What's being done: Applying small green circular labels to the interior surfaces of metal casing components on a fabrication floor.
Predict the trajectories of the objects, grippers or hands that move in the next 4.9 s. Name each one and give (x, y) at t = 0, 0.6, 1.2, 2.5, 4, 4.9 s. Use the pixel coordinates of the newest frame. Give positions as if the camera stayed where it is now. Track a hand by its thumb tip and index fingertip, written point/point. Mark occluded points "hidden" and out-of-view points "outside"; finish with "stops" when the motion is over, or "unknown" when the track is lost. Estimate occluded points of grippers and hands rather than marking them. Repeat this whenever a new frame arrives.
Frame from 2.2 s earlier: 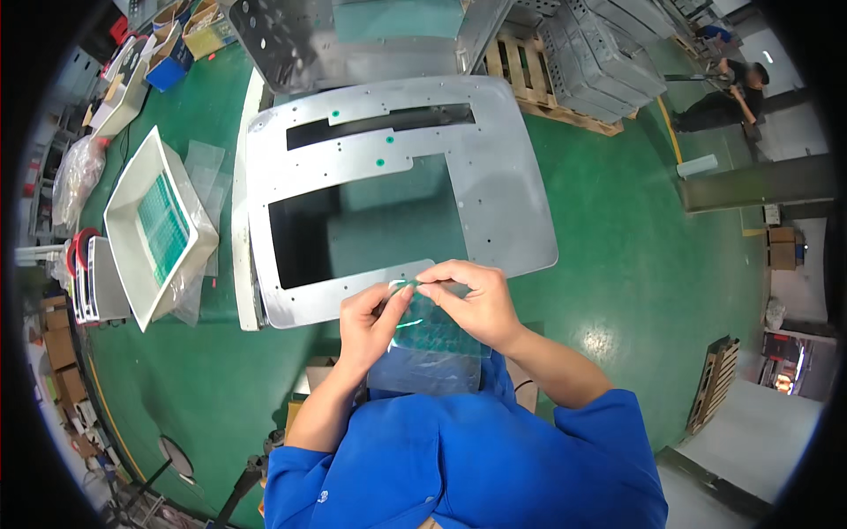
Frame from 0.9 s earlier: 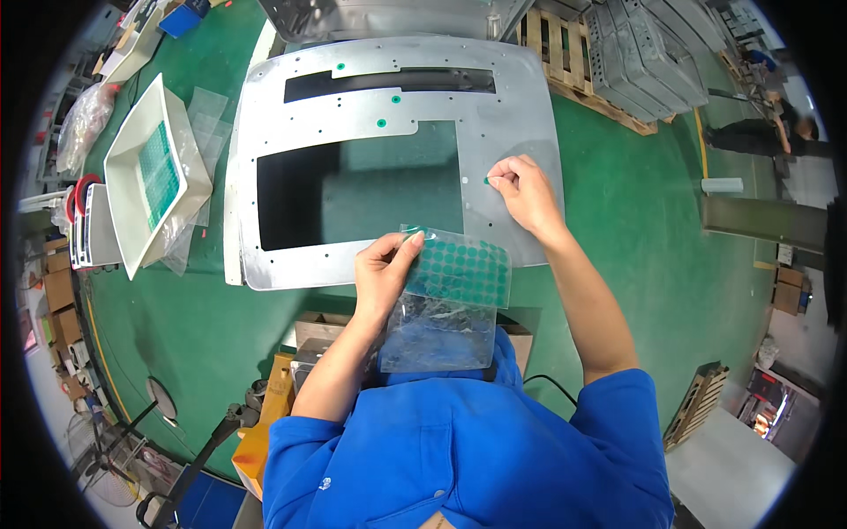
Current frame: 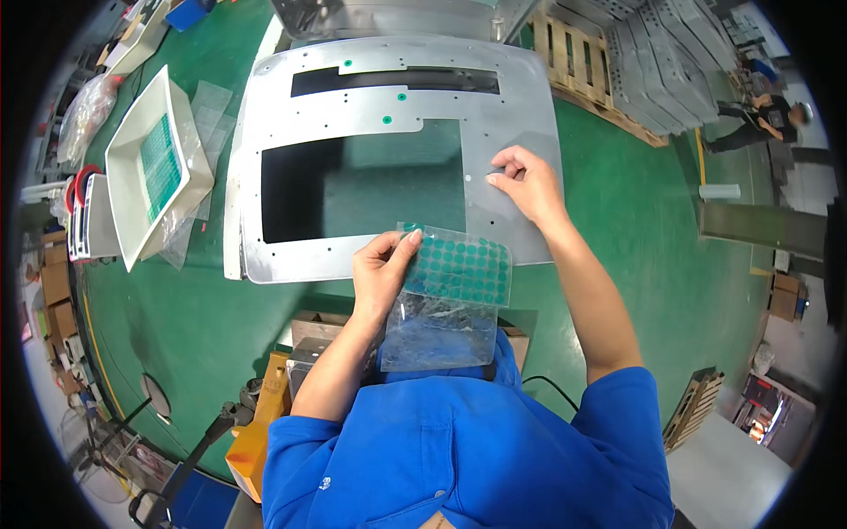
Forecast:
sheet of green dot labels in clear plastic sleeve: (450, 286) (406, 328) (375, 328) (370, 332) (267, 288) (289, 297)
left hand: (416, 235)/(414, 252) (366, 283)/(370, 279) (343, 277)/(346, 276) (335, 281)/(340, 280) (250, 244)/(260, 243) (262, 256)/(271, 258)
right hand: (493, 177)/(499, 172) (389, 275)/(384, 267) (416, 246)/(417, 245) (407, 240)/(413, 239) (253, 232)/(250, 230) (287, 188)/(290, 187)

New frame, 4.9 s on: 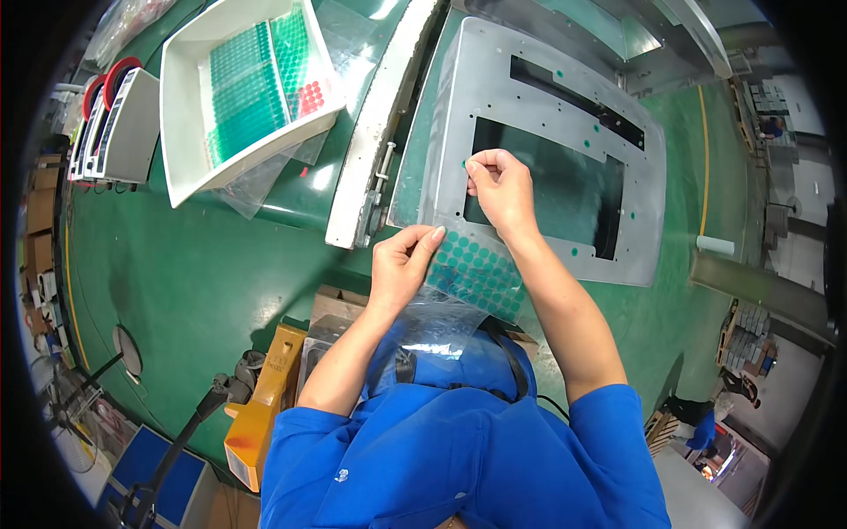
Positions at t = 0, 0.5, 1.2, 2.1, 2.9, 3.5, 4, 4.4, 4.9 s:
sheet of green dot labels in clear plastic sleeve: (466, 284) (468, 284) (467, 293) outside hidden hidden (557, 43) outside (444, 127)
grey metal casing with cutouts: (545, 161) (545, 161) (545, 161) (600, 44) (580, 41) stops
grey metal casing with cutouts: hidden hidden hidden hidden (352, 375) (349, 382) (548, 398) (563, 280) (499, 199)
left hand: (440, 233)/(439, 236) (443, 232)/(442, 235) (429, 244)/(428, 244) outside (583, 135)/(582, 120) outside outside outside (306, 110)/(314, 109)
right hand: (470, 165)/(470, 165) (470, 162)/(472, 163) (463, 154)/(468, 154) (726, 169)/(707, 155) (375, 398)/(365, 395) (381, 386)/(376, 387) (530, 427)/(537, 425) (545, 417)/(571, 400) (545, 320)/(555, 297)

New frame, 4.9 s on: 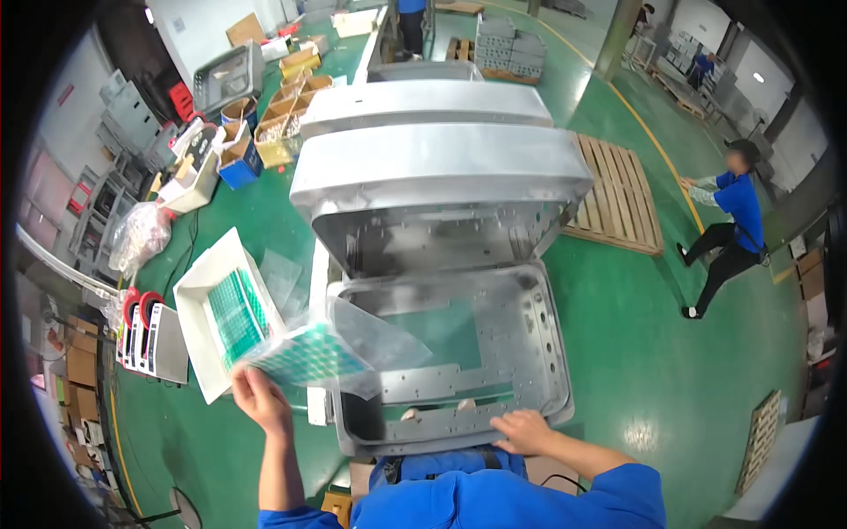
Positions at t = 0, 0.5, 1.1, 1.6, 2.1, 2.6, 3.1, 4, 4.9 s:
sheet of green dot labels in clear plastic sleeve: (318, 354) (463, 298) (469, 314) (453, 329) (442, 325) (449, 334) (453, 331) (453, 331) (448, 325)
grey metal casing with cutouts: (450, 357) (453, 315) stops
left hand: (246, 367)/(250, 365) (411, 301)/(411, 306) (442, 305)/(441, 308) (432, 318)/(427, 321) (424, 318)/(418, 321) (431, 326)/(426, 334) (434, 324)/(429, 332) (435, 325)/(431, 332) (427, 319)/(424, 327)
right hand: (498, 445)/(496, 425) (492, 298)/(504, 253) (478, 305)/(482, 297) (469, 306)/(466, 304) (454, 305)/(452, 300) (452, 262)/(453, 260) (449, 263)/(449, 261) (449, 262)/(449, 262) (454, 271)/(445, 263)

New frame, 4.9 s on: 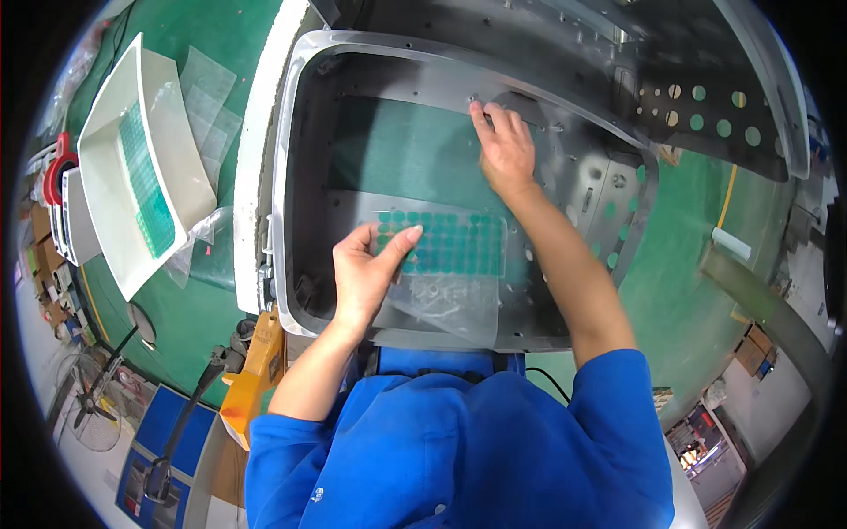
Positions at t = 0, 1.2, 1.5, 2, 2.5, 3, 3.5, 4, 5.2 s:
sheet of green dot labels in clear plastic sleeve: (447, 255) (461, 283) (451, 270) (452, 268) (454, 267) (449, 273) (428, 354) (424, 371) (420, 354)
left hand: (417, 235)/(408, 240) (436, 248)/(429, 246) (426, 235)/(417, 234) (424, 232)/(415, 233) (428, 229)/(418, 233) (420, 236)/(410, 236) (395, 344)/(374, 333) (386, 353)/(377, 345) (385, 334)/(375, 325)
right hand: (484, 131)/(476, 113) (508, 261)/(508, 249) (545, 194)/(546, 191) (542, 188)/(542, 185) (541, 187)/(543, 186) (545, 180)/(554, 179) (474, 339)/(470, 320) (463, 333)/(461, 325) (460, 209)/(460, 207)

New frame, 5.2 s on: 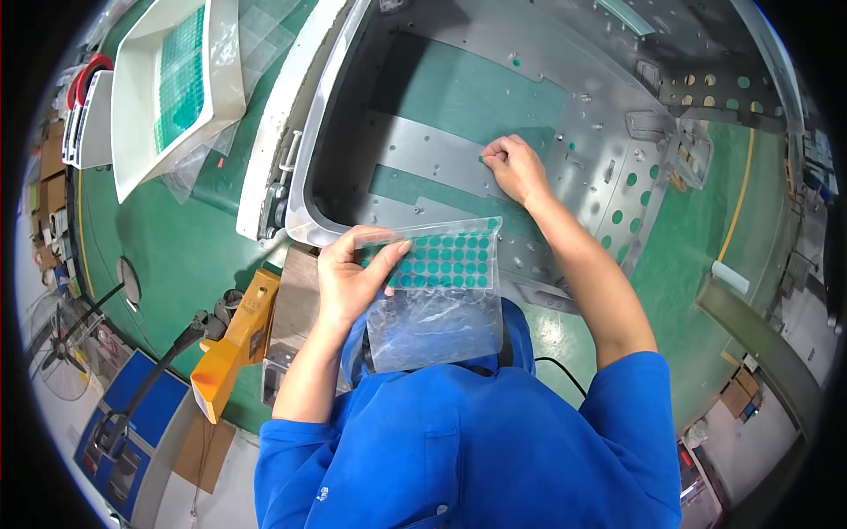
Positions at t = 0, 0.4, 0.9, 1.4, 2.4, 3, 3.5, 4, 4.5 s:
sheet of green dot labels in clear plastic sleeve: (441, 278) (440, 277) (439, 278) (427, 296) (427, 301) (426, 288) (428, 286) (433, 287) (434, 291)
left hand: (404, 247)/(394, 237) (403, 245)/(393, 235) (404, 245)/(392, 235) (384, 267)/(372, 257) (394, 266)/(383, 259) (387, 257)/(375, 250) (390, 258)/(378, 250) (395, 258)/(383, 249) (397, 261)/(384, 254)
right hand: (488, 160)/(488, 159) (487, 159)/(487, 158) (482, 157)/(490, 152) (487, 249)/(480, 231) (490, 256)/(491, 250) (496, 190)/(497, 185) (492, 184)/(491, 184) (491, 186)/(491, 185) (488, 182)/(492, 168)

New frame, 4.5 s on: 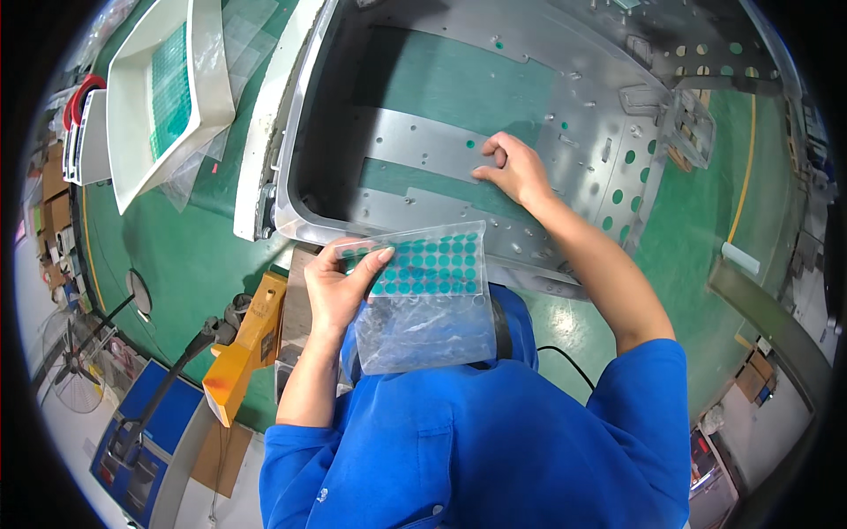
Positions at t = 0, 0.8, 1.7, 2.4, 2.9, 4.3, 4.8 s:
sheet of green dot labels in clear plastic sleeve: (426, 280) (412, 315) (401, 294) (323, 311) (324, 310) (333, 265) (328, 221)
left hand: (386, 251)/(373, 246) (389, 275)/(380, 272) (366, 268)/(355, 272) (270, 310)/(268, 311) (269, 309)/(269, 311) (295, 262)/(286, 258) (289, 213)/(280, 212)
right hand: (480, 169)/(484, 154) (431, 265)/(422, 256) (429, 224)/(430, 222) (425, 199)/(424, 196) (425, 199)/(423, 196) (363, 219)/(354, 207) (353, 164)/(353, 156)

